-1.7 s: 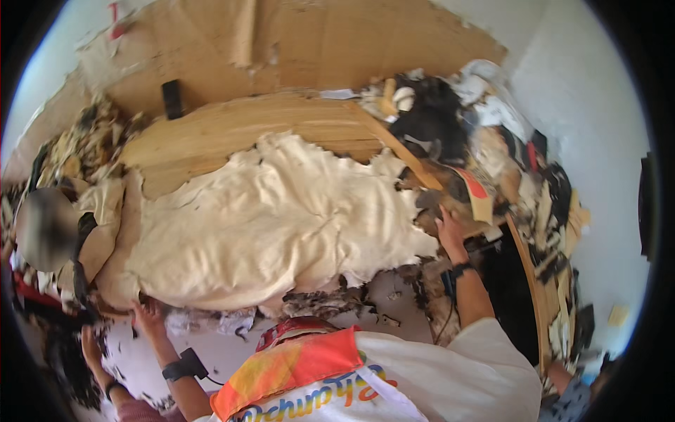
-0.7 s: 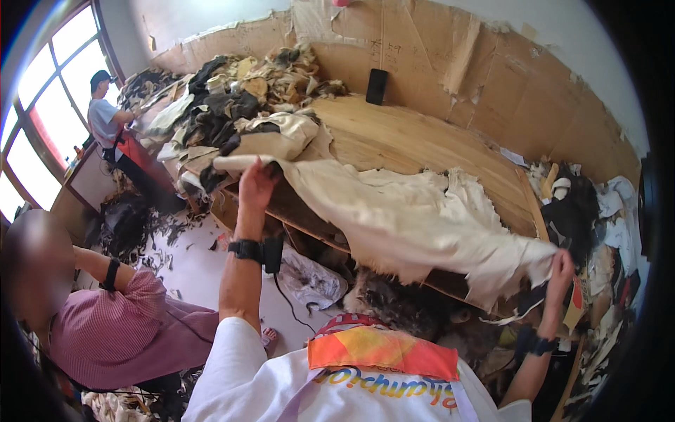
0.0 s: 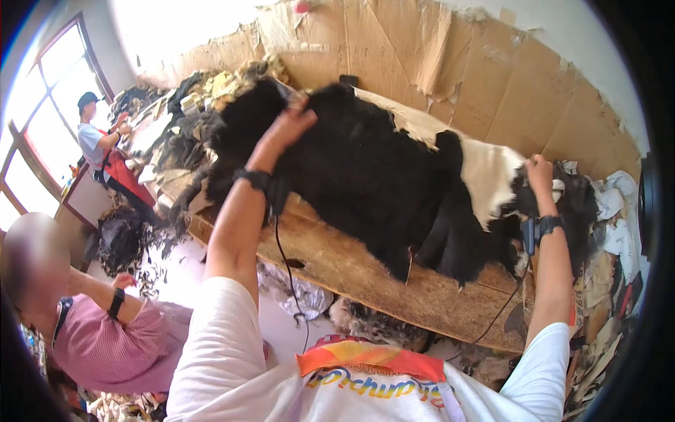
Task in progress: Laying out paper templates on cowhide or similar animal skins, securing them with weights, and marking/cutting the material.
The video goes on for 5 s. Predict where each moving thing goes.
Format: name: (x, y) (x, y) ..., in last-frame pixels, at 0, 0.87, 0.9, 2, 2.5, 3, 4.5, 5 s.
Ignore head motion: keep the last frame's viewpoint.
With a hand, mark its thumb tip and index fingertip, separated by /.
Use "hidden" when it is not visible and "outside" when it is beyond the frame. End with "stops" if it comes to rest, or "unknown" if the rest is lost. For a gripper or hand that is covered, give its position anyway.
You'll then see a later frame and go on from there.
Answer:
large black-furred hide with cream underside: (390, 185) (417, 200) stops
crumpled cream and black hide: (241, 132) (244, 180) stops
dark grey-black furry hide: (575, 211) (575, 211) (575, 211) (575, 211) (572, 214) (396, 102) (452, 270) (424, 269)
shiny fan-shaped metal scraper: hidden (562, 250) (560, 249) (548, 281) stops
left hand: (314, 117)/(307, 98) (302, 260)/(304, 240) (301, 260)/(304, 239) (450, 313)/(458, 297) (451, 319)/(457, 305) (377, 265)/(368, 226) (248, 260)/(246, 252) (273, 302)/(268, 293)
right hand: (530, 159)/(536, 160) (558, 254)/(555, 257) (570, 250)/(567, 253) (548, 260)/(550, 260) (598, 194)/(592, 194) outside/(421, 5) (589, 258)/(585, 254) (557, 289)/(550, 287)

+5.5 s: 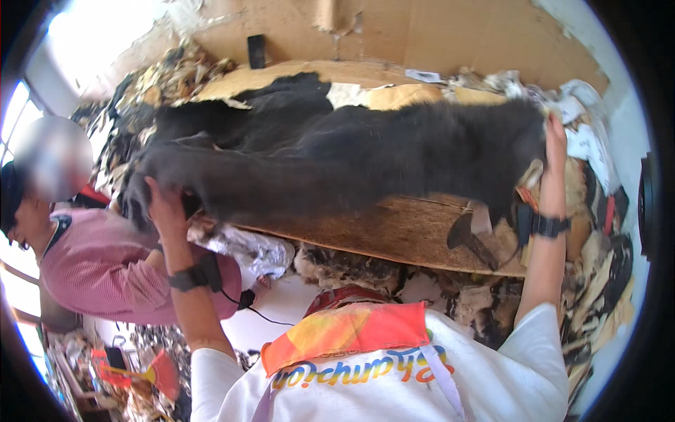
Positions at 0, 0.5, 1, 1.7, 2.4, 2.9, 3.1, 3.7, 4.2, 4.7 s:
crumpled cream and black hide: (171, 153) (171, 153) (171, 153) (171, 153) (171, 153) (171, 153) (171, 153) (171, 153) (171, 153) (171, 173)
dark grey-black furry hide: (348, 164) (357, 72) (421, 72) (525, 103) (534, 149) (510, 149) stops
large tan and white paper template: (406, 97) (406, 97) (406, 97) (406, 97) (406, 97) (442, 160) (487, 115) (536, 112) (515, 114) (516, 108)
left hand: (149, 178)/(161, 172) (127, 52)/(144, 57) (146, 16)/(167, 18) outside (487, 233)/(485, 218) (353, 272)/(360, 248) (313, 275)/(321, 255) (309, 274)/(310, 259) (249, 223)/(243, 210) (153, 194)/(143, 183)
right hand: (545, 117)/(544, 108) (612, 78)/(604, 77) unknown

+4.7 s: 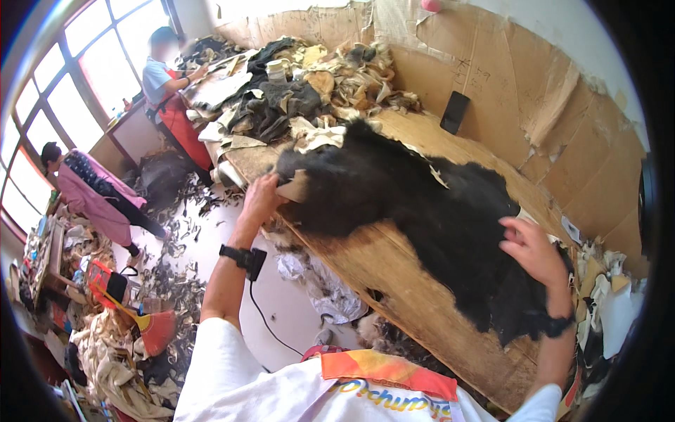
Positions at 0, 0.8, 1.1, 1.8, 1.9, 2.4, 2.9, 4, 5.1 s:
large black-furred hide with cream underside: (469, 232) (472, 233) (452, 242) (464, 235) (464, 234) (473, 237) (475, 241) (470, 239) (450, 268)
crumpled cream and black hide: (322, 195) (320, 150) (319, 114) (282, 138) (278, 130) (268, 120) (265, 111) stops
left hand: (282, 201)/(275, 181) (275, 142)/(276, 138) (270, 72)/(273, 68) (238, 113)/(238, 107) (233, 110)/(230, 95) (255, 103)/(252, 106) (263, 75)/(260, 63) (330, 213)/(348, 193) (339, 245)/(360, 234)
right hand: (505, 245)/(506, 223) (451, 204)/(448, 194) (440, 238)/(441, 228) (442, 229)/(451, 218) (440, 224)/(447, 213) (435, 218)/(442, 208) (422, 204)/(426, 195) (502, 334)/(515, 341) (473, 389)/(472, 388)

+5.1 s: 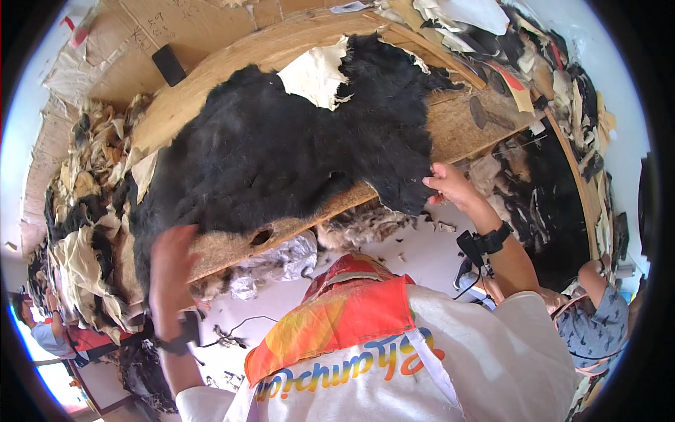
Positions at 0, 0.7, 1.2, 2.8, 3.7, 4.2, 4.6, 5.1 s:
large black-furred hide with cream underside: (290, 148) (330, 146) (324, 135) (308, 143) (280, 167) (285, 157) (304, 144) (288, 155)
left hand: (196, 260)/(193, 235) (294, 244)/(298, 240) (333, 177)/(323, 148) (300, 183)/(282, 153) (152, 193)/(145, 194) (168, 238)/(157, 212) (142, 292)/(138, 290) (153, 289)/(142, 289)
right hand: (425, 178)/(425, 177) (428, 217)/(433, 221) (410, 69)/(408, 63) (382, 75)/(378, 56) (414, 186)/(410, 167) (427, 205)/(425, 192) (439, 184)/(439, 181) (427, 180)/(421, 175)

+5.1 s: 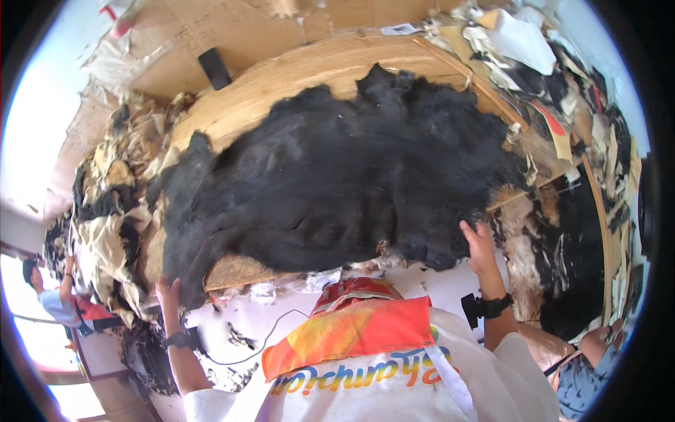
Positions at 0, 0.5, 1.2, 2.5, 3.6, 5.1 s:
large black-furred hide with cream underside: (332, 179) (296, 189) (271, 166) (354, 157) (390, 148) (365, 191)
left hand: (178, 281)/(166, 279) (127, 260)/(133, 250) (106, 160)/(105, 152) (346, 201)/(343, 160) (396, 215)/(393, 162) (184, 312)/(173, 308)
right hand: (461, 223)/(456, 217) (510, 130)/(497, 125) (434, 7)/(421, 17) (447, 128)/(449, 121) (453, 171)/(445, 146) (473, 228)/(464, 222)

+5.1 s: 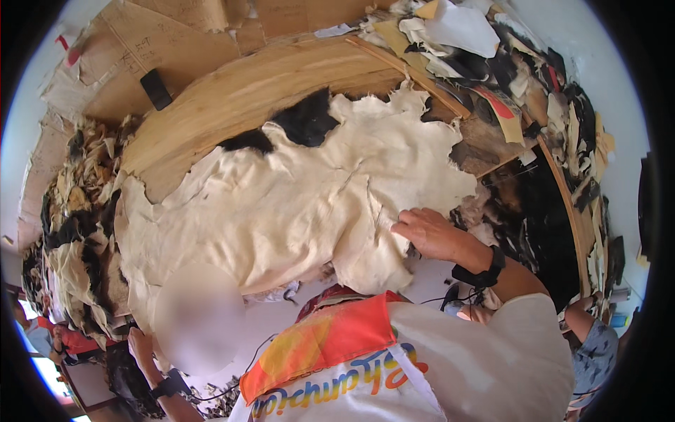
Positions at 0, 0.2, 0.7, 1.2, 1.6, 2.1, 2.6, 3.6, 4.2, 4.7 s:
large black-furred hide with cream underside: (295, 206) (309, 190) (331, 181) (312, 197) (303, 195) (313, 188) (305, 195) (276, 203) (263, 209) (265, 206)
left hand: (148, 333)/(138, 330) (234, 280)/(209, 254) (384, 246)/(382, 204) (410, 207)/(418, 183) (409, 210)/(416, 188) (421, 204)/(428, 179) (431, 208)/(435, 184) (347, 239)/(355, 211) stops
right hand: (409, 236)/(399, 230) (382, 190)/(374, 172) (400, 163)/(400, 148) (360, 113)/(368, 113) (356, 106)/(364, 109) (388, 110)/(397, 107) (348, 129)/(343, 118) (305, 106)/(310, 95) (313, 91)/(313, 87) (288, 133)/(277, 123)

